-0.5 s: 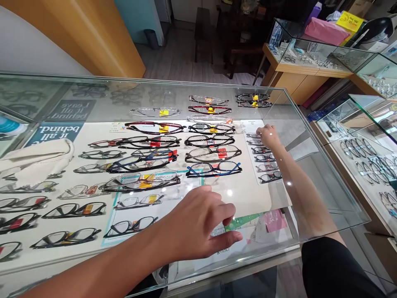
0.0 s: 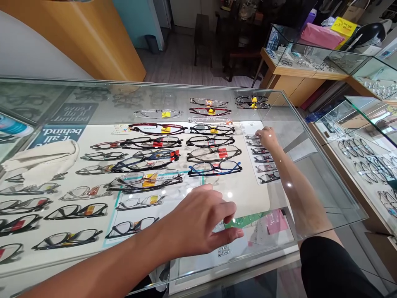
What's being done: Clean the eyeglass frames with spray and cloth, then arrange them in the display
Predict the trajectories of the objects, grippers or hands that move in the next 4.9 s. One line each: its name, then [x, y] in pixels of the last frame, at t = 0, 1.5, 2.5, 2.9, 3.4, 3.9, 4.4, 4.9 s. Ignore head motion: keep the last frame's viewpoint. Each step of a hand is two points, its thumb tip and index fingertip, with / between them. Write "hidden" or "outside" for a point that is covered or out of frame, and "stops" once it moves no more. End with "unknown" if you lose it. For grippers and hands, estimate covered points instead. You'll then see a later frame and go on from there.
thin dark eyeglasses with yellow tag: [252, 105] [252, 105] [254, 107] [278, 131] outside [257, 150] [258, 128] [253, 131]
left hand: [248, 236]/[222, 225] [223, 209]/[226, 210] [230, 210]/[233, 209] [232, 211]/[235, 209] [235, 217]/[238, 215] [235, 214]/[231, 215] [234, 214]/[217, 221] [240, 208]/[219, 215]

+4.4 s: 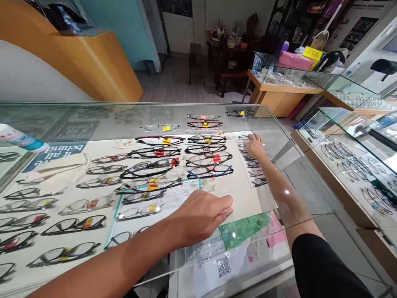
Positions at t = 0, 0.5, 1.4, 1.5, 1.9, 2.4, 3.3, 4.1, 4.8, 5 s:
round black eyeglasses with yellow tag: [239, 113] [239, 113] [239, 113] [239, 113] [239, 113] [235, 112] outside [231, 196] [229, 204] [230, 204]
left hand: [228, 209]/[214, 216] [233, 203]/[215, 211] [230, 206]/[217, 211] [229, 208]/[215, 213] [226, 219]/[207, 217] [231, 234]/[201, 222] [218, 246]/[202, 232] [57, 242]/[16, 279] [55, 241]/[14, 279] [57, 238]/[32, 263]
right hand: [245, 142]/[246, 139] [242, 142]/[242, 143] [213, 207]/[212, 205] unknown

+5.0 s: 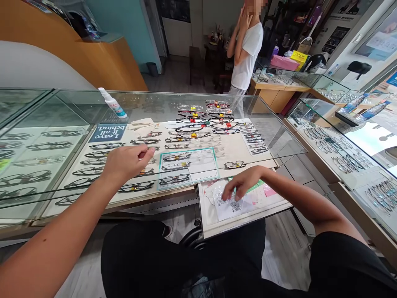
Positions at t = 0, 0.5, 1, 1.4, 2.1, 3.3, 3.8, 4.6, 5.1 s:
blue and black eyeglasses: [226, 131] [229, 131] [231, 130] [238, 137] [243, 168] [235, 155] stops
brown eyeglasses with red tag: [224, 126] [227, 125] [229, 125] [237, 132] [240, 163] [232, 145] stops
left hand: [153, 151]/[142, 162] [225, 130]/[223, 130] [227, 131]/[224, 133] [237, 140]/[233, 142] [239, 172]/[237, 173] [233, 152]/[232, 152] [233, 149]/[233, 145] [249, 191]/[245, 193] [226, 119]/[222, 123]
right hand: [241, 196]/[231, 196] [277, 134]/[284, 130] stops

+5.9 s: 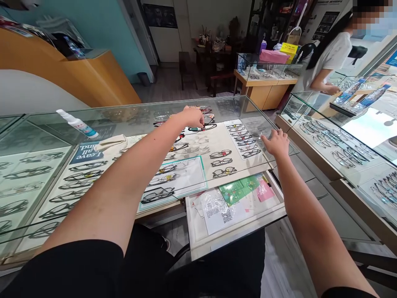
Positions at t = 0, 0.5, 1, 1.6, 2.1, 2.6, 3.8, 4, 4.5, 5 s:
black eyeglasses: [204, 127] [235, 168] [238, 209] [221, 143] [221, 148] stops
black eyeglasses with yellow tag: [206, 121] [233, 158] [234, 196] [216, 135] [215, 138] [219, 139] stops
left hand: [205, 130]/[201, 129] [225, 168]/[224, 168] [233, 210]/[231, 209] [222, 144]/[221, 146] [221, 147]/[219, 148] [215, 142]/[219, 139] [221, 163]/[222, 163] [221, 163]/[222, 164] [223, 154]/[223, 153] [221, 154]/[221, 156]

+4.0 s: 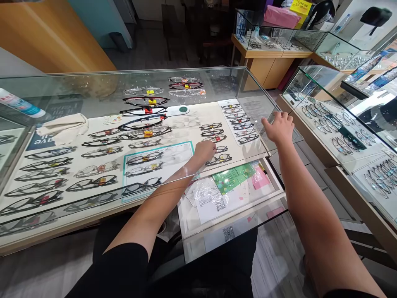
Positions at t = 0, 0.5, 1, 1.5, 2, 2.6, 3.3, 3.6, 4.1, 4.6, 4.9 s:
left hand: [214, 150]/[215, 151] [216, 139]/[216, 138] [214, 140]/[213, 142] [215, 141]/[214, 142] [212, 133]/[213, 131] [208, 135]/[210, 136] [208, 136]/[210, 137] [211, 126]/[211, 125] [207, 126]/[209, 128] [207, 129]/[209, 131] [213, 130]/[213, 132]

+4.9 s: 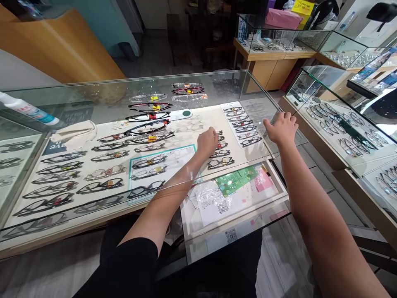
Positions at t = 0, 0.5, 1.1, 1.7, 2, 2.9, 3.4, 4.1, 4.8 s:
dark red eyeglasses with yellow tag: [188, 90] [188, 90] [188, 90] [194, 90] [193, 90] [204, 103] [213, 107] [233, 205] [209, 119]
clear plastic eyeglasses: [190, 98] [190, 98] [190, 98] [192, 98] [192, 98] [204, 112] [215, 121] [241, 223] [213, 127]
left hand: [215, 133]/[216, 135] [226, 229]/[196, 231] [191, 87]/[184, 91] [193, 96]/[187, 96] [193, 98]/[188, 97] [209, 113]/[201, 110] [211, 119]/[205, 120] [231, 223]/[226, 225] [212, 128]/[214, 130]

